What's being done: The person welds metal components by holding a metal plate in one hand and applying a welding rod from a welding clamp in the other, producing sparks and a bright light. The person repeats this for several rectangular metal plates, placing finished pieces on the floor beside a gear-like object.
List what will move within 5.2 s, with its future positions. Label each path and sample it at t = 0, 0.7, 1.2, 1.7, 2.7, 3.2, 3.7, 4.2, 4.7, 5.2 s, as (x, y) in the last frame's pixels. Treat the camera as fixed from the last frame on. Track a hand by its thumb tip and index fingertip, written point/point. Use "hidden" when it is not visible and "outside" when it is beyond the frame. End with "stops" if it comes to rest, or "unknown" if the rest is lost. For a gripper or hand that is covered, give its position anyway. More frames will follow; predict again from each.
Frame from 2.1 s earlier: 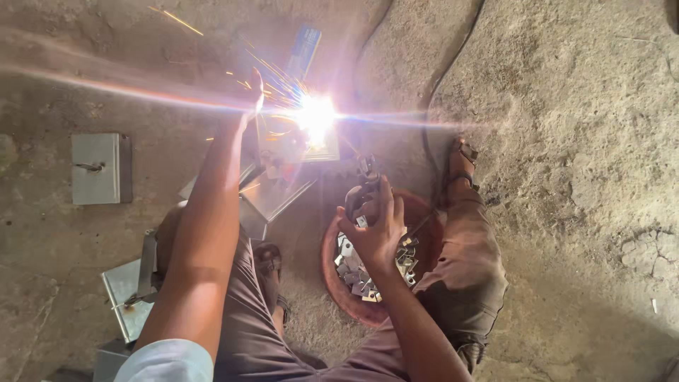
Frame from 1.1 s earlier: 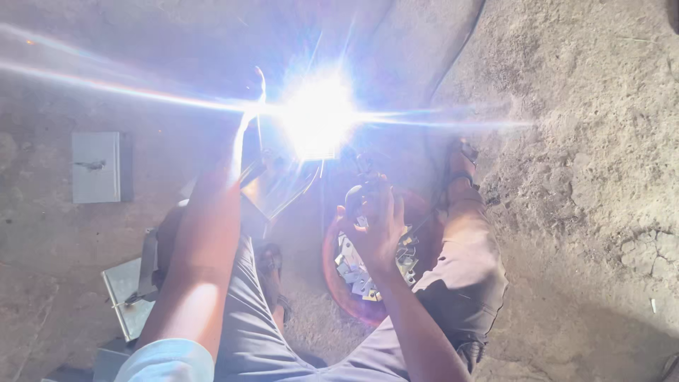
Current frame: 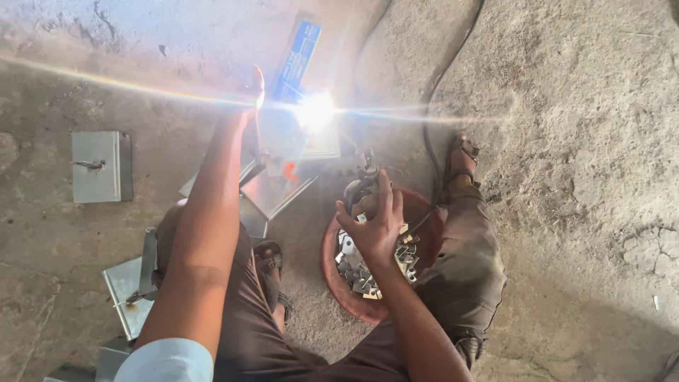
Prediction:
welding clamp with electrode rod: (364, 187) (425, 176) (446, 177) (482, 197) (485, 196) (494, 194) (503, 191) (513, 188) (506, 184) (493, 182)
rectangular metal box with latch: (298, 136) (295, 134) (307, 155) (295, 197) (157, 274) (165, 249) stops
rectangular metal box with latch: (100, 167) (100, 167) (100, 167) (100, 167) (100, 167) (100, 167) (105, 171) (268, 87) (348, 131) (350, 136)
left hand: (254, 65)/(253, 99) (255, 70)/(251, 101) (300, 123)/(302, 120) (304, 161)/(310, 156) (203, 258)/(195, 253) (167, 219)/(110, 213) (162, 188)/(110, 189) (293, 87)/(245, 55) (382, 164)/(341, 155) (337, 218)/(332, 211)
right hand: (342, 205)/(383, 171) (383, 190)/(449, 173) (412, 183)/(474, 173) (457, 195)/(512, 196) (468, 178)/(517, 181) unknown

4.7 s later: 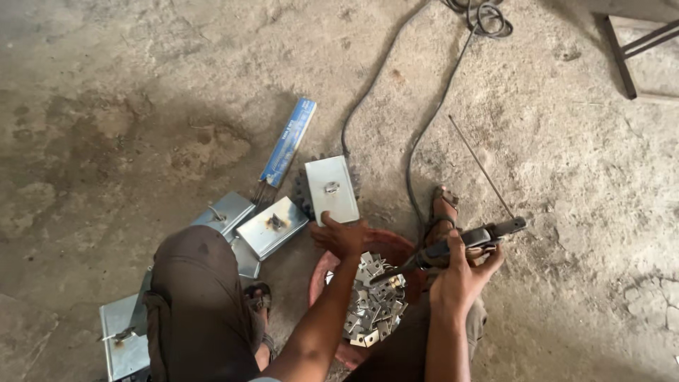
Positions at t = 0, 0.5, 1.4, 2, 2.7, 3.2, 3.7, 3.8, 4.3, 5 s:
welding clamp with electrode rod: (472, 239) (460, 236) (415, 236) (403, 233) (380, 228) (373, 229) stops
small metal tab with hole: hidden hidden (331, 284) (304, 227) (323, 182) (318, 173) (315, 172) (314, 172) (317, 175) hidden
left hand: (363, 220)/(325, 212) (320, 273)/(315, 266) (335, 305)/(331, 304) (302, 227)/(297, 227) (324, 191)/(314, 183) (310, 178)/(308, 181) (308, 178)/(306, 178) (308, 178)/(306, 177) (311, 179)/(307, 179) (311, 178)/(301, 175)
right hand: (455, 239)/(493, 239) (445, 233)/(479, 228) (393, 241)/(427, 227) (382, 241)/(420, 226) (356, 238)/(399, 222) (349, 241)/(395, 220) (346, 241)/(389, 219) (346, 240)/(389, 219) (343, 243)/(385, 221) (350, 245)/(389, 224)

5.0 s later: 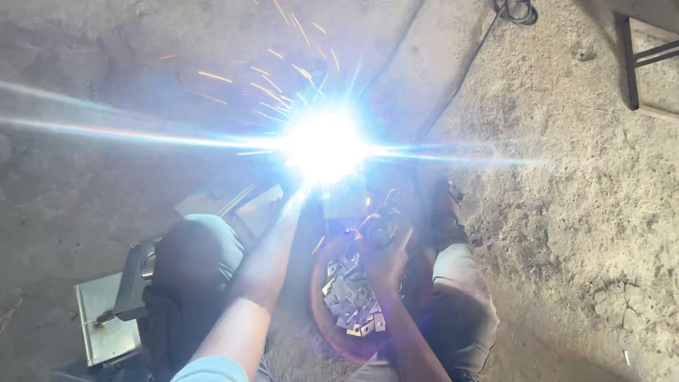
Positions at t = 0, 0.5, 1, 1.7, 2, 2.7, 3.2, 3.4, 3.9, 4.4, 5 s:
welding clamp with electrode rod: (380, 221) (382, 220) (389, 219) (398, 216) (396, 222) (374, 228) (374, 227) (395, 193) (389, 193) (384, 191) (382, 191)
rectangular metal box with latch: (344, 183) (344, 183) (341, 183) (338, 183) (329, 179) (317, 168) (315, 162) (315, 165) (314, 164) stops
small metal tab with hole: hidden hidden hidden (308, 153) (313, 143) (341, 152) (341, 152) (342, 152) (341, 151) stops
left hand: (314, 156)/(304, 152) (309, 152)/(296, 148) (303, 149)/(289, 144) (325, 210)/(338, 214) (319, 188)/(340, 197) (280, 137)/(285, 150) (280, 133)/(282, 147) (280, 135)/(285, 153) (281, 133)/(285, 143) stops
right hand: (357, 237)/(400, 218) (356, 234)/(399, 213) (356, 231)/(400, 210) (372, 222)/(427, 212) (366, 233)/(417, 217) (349, 242)/(394, 217) (349, 237)/(388, 208) (383, 210)/(418, 176) (379, 216)/(399, 167) (377, 212)/(396, 166) (371, 209)/(388, 175)

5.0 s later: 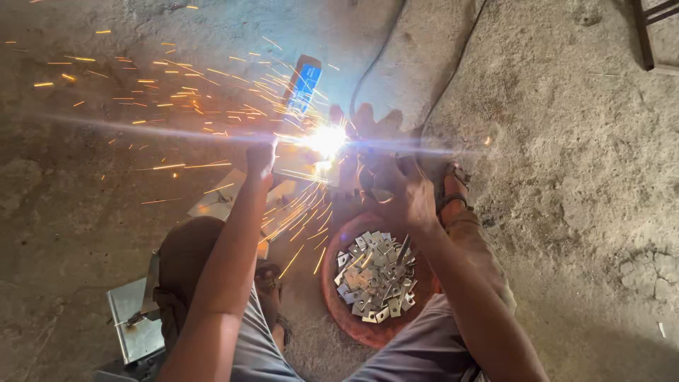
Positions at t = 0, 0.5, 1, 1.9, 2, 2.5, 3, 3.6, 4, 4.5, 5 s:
welding clamp with electrode rod: (371, 173) (373, 175) (371, 173) (371, 174) (370, 177) (372, 181) (372, 179) (453, 134) (510, 141) (524, 136) (531, 144)
rectangular metal box with latch: (308, 156) (307, 156) (307, 155) (306, 158) (306, 160) (308, 161) (307, 159) (306, 159) (341, 183) (347, 171) (347, 171)
small metal tab with hole: (338, 140) (337, 138) (338, 141) (335, 142) (335, 144) hidden hidden (334, 145) (377, 199) (379, 193) (379, 193)
left hand: (280, 136)/(280, 145) (273, 137)/(278, 148) (274, 132)/(278, 145) (274, 134)/(277, 152) (274, 133)/(277, 153) (277, 133)/(276, 148) (280, 137)/(276, 150) (291, 146)/(282, 156) (337, 157)/(334, 152) (301, 133)/(292, 134) (378, 286)/(376, 281)
right hand: (364, 193)/(375, 157) (363, 195)/(382, 147) (367, 196)/(380, 147) (365, 195)/(381, 146) (365, 202)/(379, 152) (362, 198)/(370, 164) (351, 217)/(366, 189) (437, 151)/(475, 124) (483, 157)/(538, 135) (497, 144)/(553, 127) (507, 149)/(563, 137)

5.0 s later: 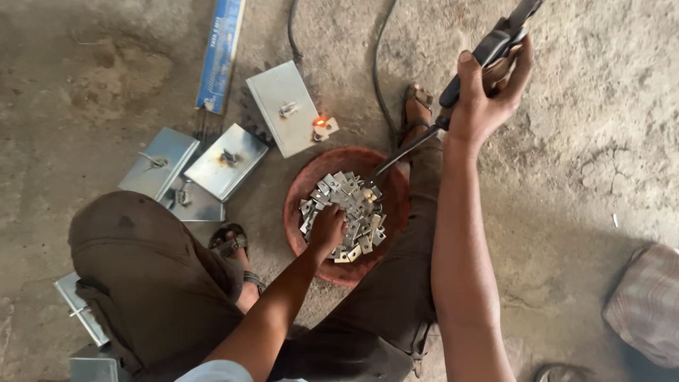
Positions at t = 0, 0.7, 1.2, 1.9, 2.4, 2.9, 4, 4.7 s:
welding clamp with electrode rod: (493, 48) (556, 55) (457, 63) (338, 123) (331, 121) (323, 123) (329, 133) (325, 126)
left hand: (345, 223)/(342, 218) (387, 213)/(386, 213) (327, 191)/(327, 187) (265, 93)/(267, 98) (259, 93)/(260, 96) stops
right hand: (466, 58)/(528, 35) (530, 62)/(592, 42) (430, 77)/(480, 43) (318, 142)/(359, 106) (312, 145)/(352, 107) (304, 146)/(339, 106) (309, 148)/(338, 117) (307, 141)/(336, 109)

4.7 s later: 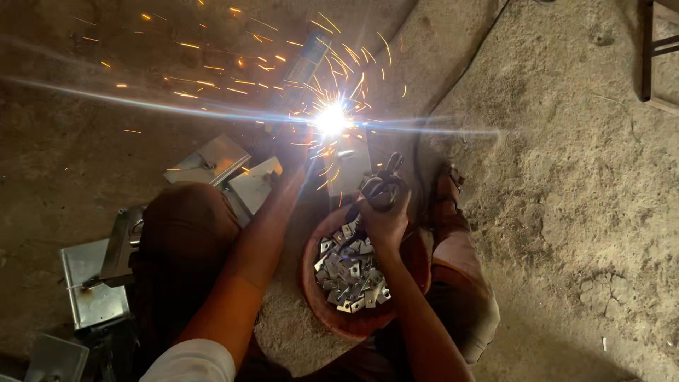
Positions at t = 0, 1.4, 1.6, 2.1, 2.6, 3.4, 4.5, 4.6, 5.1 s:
welding clamp with electrode rod: (379, 187) (422, 185) (429, 191) (411, 195) (375, 194) (374, 198) (367, 197) (367, 197) (371, 192)
rectangular metal box with latch: (348, 159) (345, 160) (342, 159) (334, 165) (320, 150) stops
small metal tab with hole: hidden (374, 189) (365, 193) (304, 192) (298, 172) hidden hidden hidden (297, 165)
small metal tab with hole: hidden (311, 129) (318, 112) (352, 136) (337, 134) hidden hidden hidden (336, 124)
left hand: (313, 132)/(311, 136) (323, 178)/(327, 181) (319, 176)/(306, 185) (301, 124)/(279, 121) (286, 119)/(272, 120) (284, 113)/(275, 112) (290, 111)/(277, 113) (291, 111)/(278, 113) (287, 108)/(276, 109)
right hand: (358, 193)/(393, 175) (400, 186)/(442, 180) (412, 191)/(447, 185) (382, 203)/(435, 187) (350, 212)/(397, 184) (351, 211)/(390, 179) (349, 208)/(378, 182) (348, 210)/(379, 184) (349, 208)/(393, 179)

